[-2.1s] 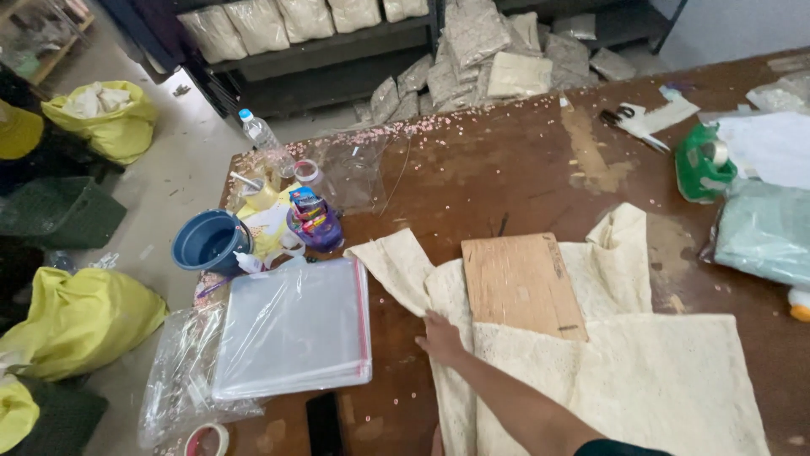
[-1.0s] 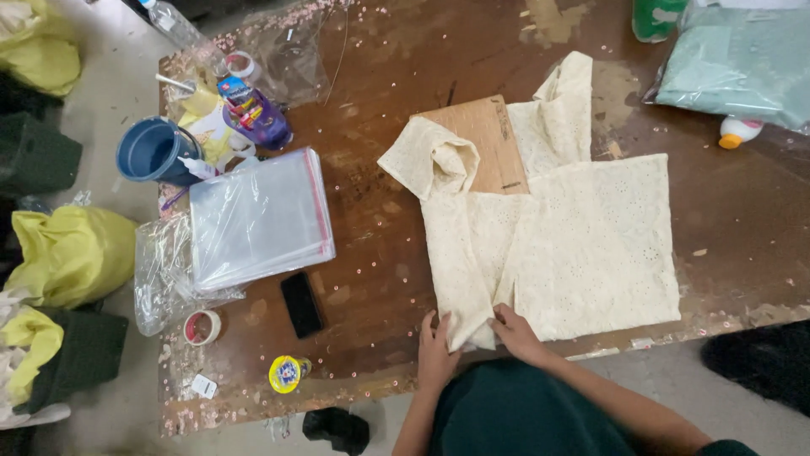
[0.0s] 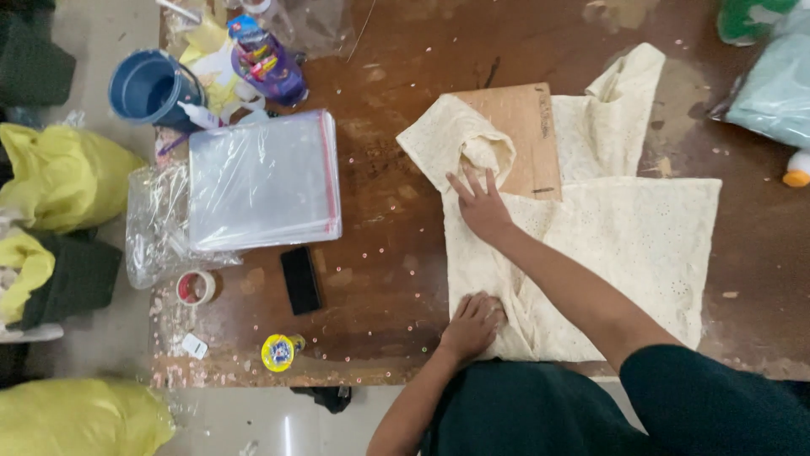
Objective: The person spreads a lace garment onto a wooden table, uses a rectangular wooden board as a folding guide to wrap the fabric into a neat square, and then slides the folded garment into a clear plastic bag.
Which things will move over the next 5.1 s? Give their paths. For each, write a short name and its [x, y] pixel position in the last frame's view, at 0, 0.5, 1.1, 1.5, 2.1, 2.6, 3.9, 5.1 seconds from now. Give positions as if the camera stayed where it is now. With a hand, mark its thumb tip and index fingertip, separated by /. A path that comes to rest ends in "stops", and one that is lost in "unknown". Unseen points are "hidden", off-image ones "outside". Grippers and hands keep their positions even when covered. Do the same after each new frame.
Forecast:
cream lace garment: [563, 241] [567, 229] [576, 259] [570, 259] [578, 254] [557, 251] [519, 235] [496, 252]
left hand: [498, 329]/[499, 314] [499, 326]/[503, 312] [502, 341]/[508, 319] [511, 343]/[498, 314] [525, 322]/[521, 299] [545, 343]/[569, 335] [532, 327]/[519, 339] [469, 315]/[469, 309]
right hand: [467, 206]/[460, 195] [638, 185]/[663, 175] [695, 244]/[709, 240] [552, 356]/[544, 341] [719, 242]/[745, 244] [540, 261]/[558, 201] [548, 163]/[554, 146] [546, 249]/[546, 242]

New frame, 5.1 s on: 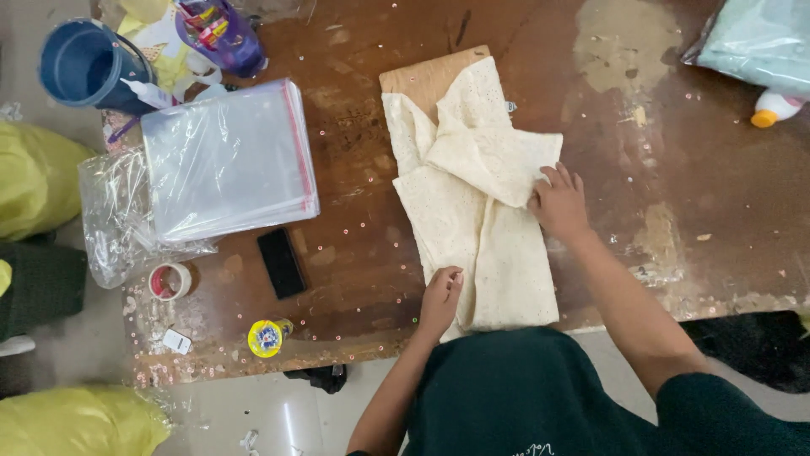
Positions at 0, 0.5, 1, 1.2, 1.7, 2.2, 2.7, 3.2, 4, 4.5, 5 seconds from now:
cream lace garment: [481, 209] [449, 190] [433, 174] [438, 175] [474, 154] [463, 172] [464, 199] [471, 200] [474, 201] [454, 149] [446, 138]
left hand: [459, 274]/[458, 269] [358, 257]/[375, 237] [288, 213]/[284, 211] [313, 207]/[298, 204] [547, 153]/[560, 125] [415, 218]/[397, 209] [429, 224]/[417, 197] [497, 288]/[489, 259] [418, 284]/[432, 258] [409, 200]/[408, 200] [390, 172]/[386, 182]
right hand: [531, 202]/[530, 195] [395, 272]/[384, 254] [438, 173]/[438, 147] [423, 190]/[424, 163] [443, 194]/[454, 190] [440, 214]/[445, 186] [450, 199]/[454, 168] [454, 248]/[445, 226] [541, 230]/[523, 199] [505, 169]/[509, 170] [495, 139]/[509, 140]

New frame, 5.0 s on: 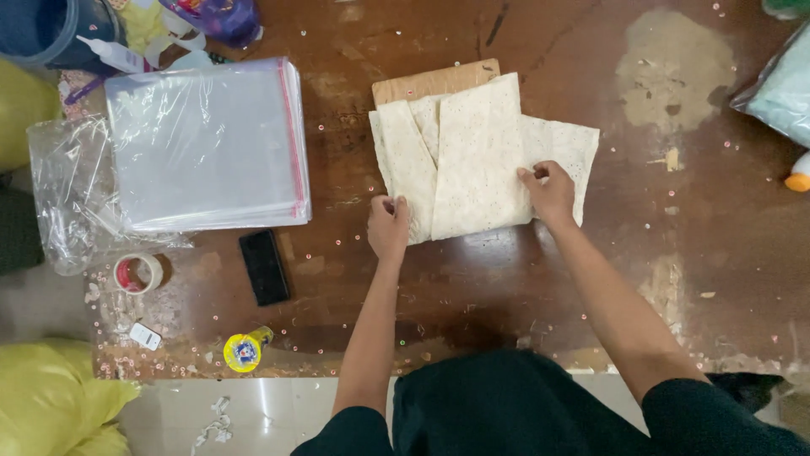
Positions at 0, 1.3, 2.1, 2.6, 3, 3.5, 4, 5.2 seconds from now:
cream lace garment: [466, 160] [472, 265] [479, 264] [475, 249] [478, 263] [484, 258] [491, 254] [475, 270]
wooden folding board: [433, 84] [489, 344] [483, 342] [483, 342] [490, 330] [532, 340] [668, 306] [664, 259]
left hand: [400, 195]/[393, 201] [428, 311]/[405, 295] [445, 329]/[414, 309] [453, 316]/[452, 308] [427, 312]/[410, 292] [440, 305]/[436, 301] [450, 308]/[431, 304] [448, 310]/[420, 303]
right hand: [520, 167]/[533, 168] [512, 280]/[512, 254] [554, 307]/[567, 298] [513, 303]/[508, 294] [518, 342]/[521, 336] [552, 378]/[552, 367] [700, 383]/[706, 373] [513, 251]/[532, 231]

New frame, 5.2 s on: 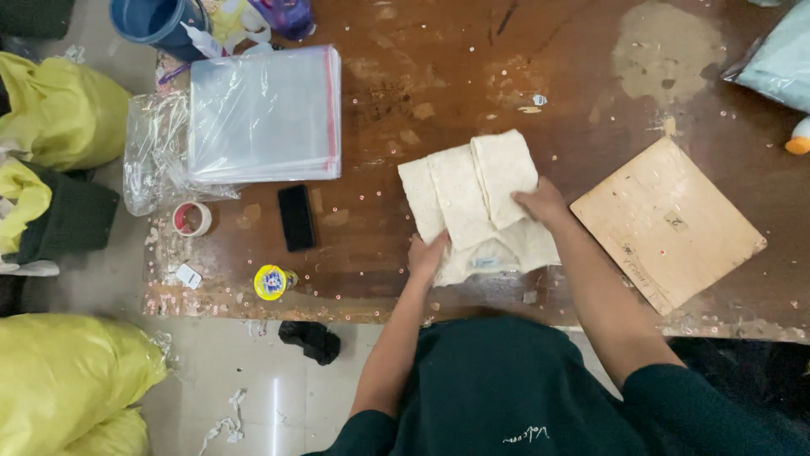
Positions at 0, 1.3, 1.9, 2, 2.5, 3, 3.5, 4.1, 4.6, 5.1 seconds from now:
cream lace garment: [477, 206] [448, 169] [452, 174] [456, 178] [537, 232] [569, 256] [543, 261] [535, 248] [546, 250] [539, 242]
clear plastic bag: [265, 115] [265, 115] [266, 107] [282, 107] [438, 198] [444, 202] [443, 183] [464, 103] stops
left hand: [448, 228]/[426, 234] [354, 151]/[354, 144] [317, 143]/[315, 144] [341, 161]/[338, 162] [458, 270]/[453, 264] [505, 265]/[503, 238] [488, 208]/[503, 199] [478, 223]/[477, 208] [456, 202]/[460, 196] [512, 260]/[487, 260]
right hand: [513, 192]/[533, 181] [430, 181]/[455, 171] [436, 187]/[459, 177] [443, 196]/[463, 188] [519, 255]/[541, 248] [554, 280]/[576, 272] [541, 286]/[555, 275] [524, 271]/[545, 255] [575, 241]/[578, 226] [564, 243]/[577, 222]

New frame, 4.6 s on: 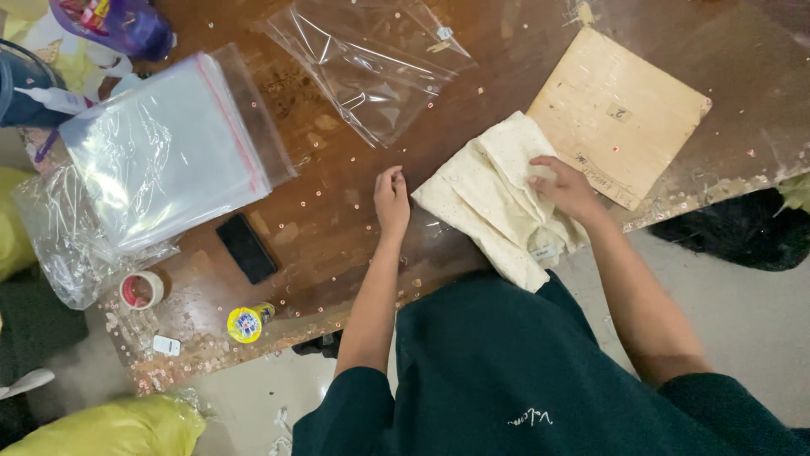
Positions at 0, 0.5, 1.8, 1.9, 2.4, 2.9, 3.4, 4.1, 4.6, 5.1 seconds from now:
cream lace garment: [504, 196] [494, 191] [486, 190] [485, 188] [485, 188] [486, 192] [482, 194] stops
left hand: [399, 177]/[401, 169] [472, 222]/[451, 225] [467, 191]/[457, 164] [465, 193]/[456, 166] [470, 200]/[457, 170] [472, 223]/[458, 193] [464, 243]/[456, 215] [448, 223]/[417, 213] [432, 225]/[418, 219] [425, 230]/[418, 225]

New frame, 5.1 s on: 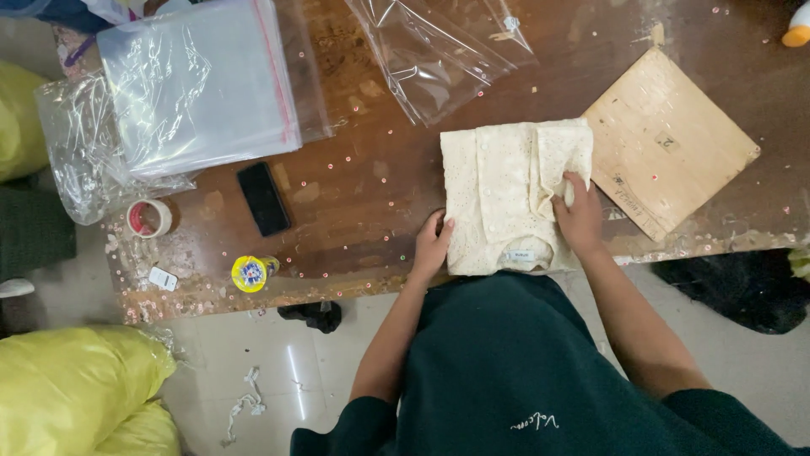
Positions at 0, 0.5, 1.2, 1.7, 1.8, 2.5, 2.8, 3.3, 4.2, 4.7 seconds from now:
left hand: [456, 214]/[446, 209] [474, 218]/[447, 207] stops

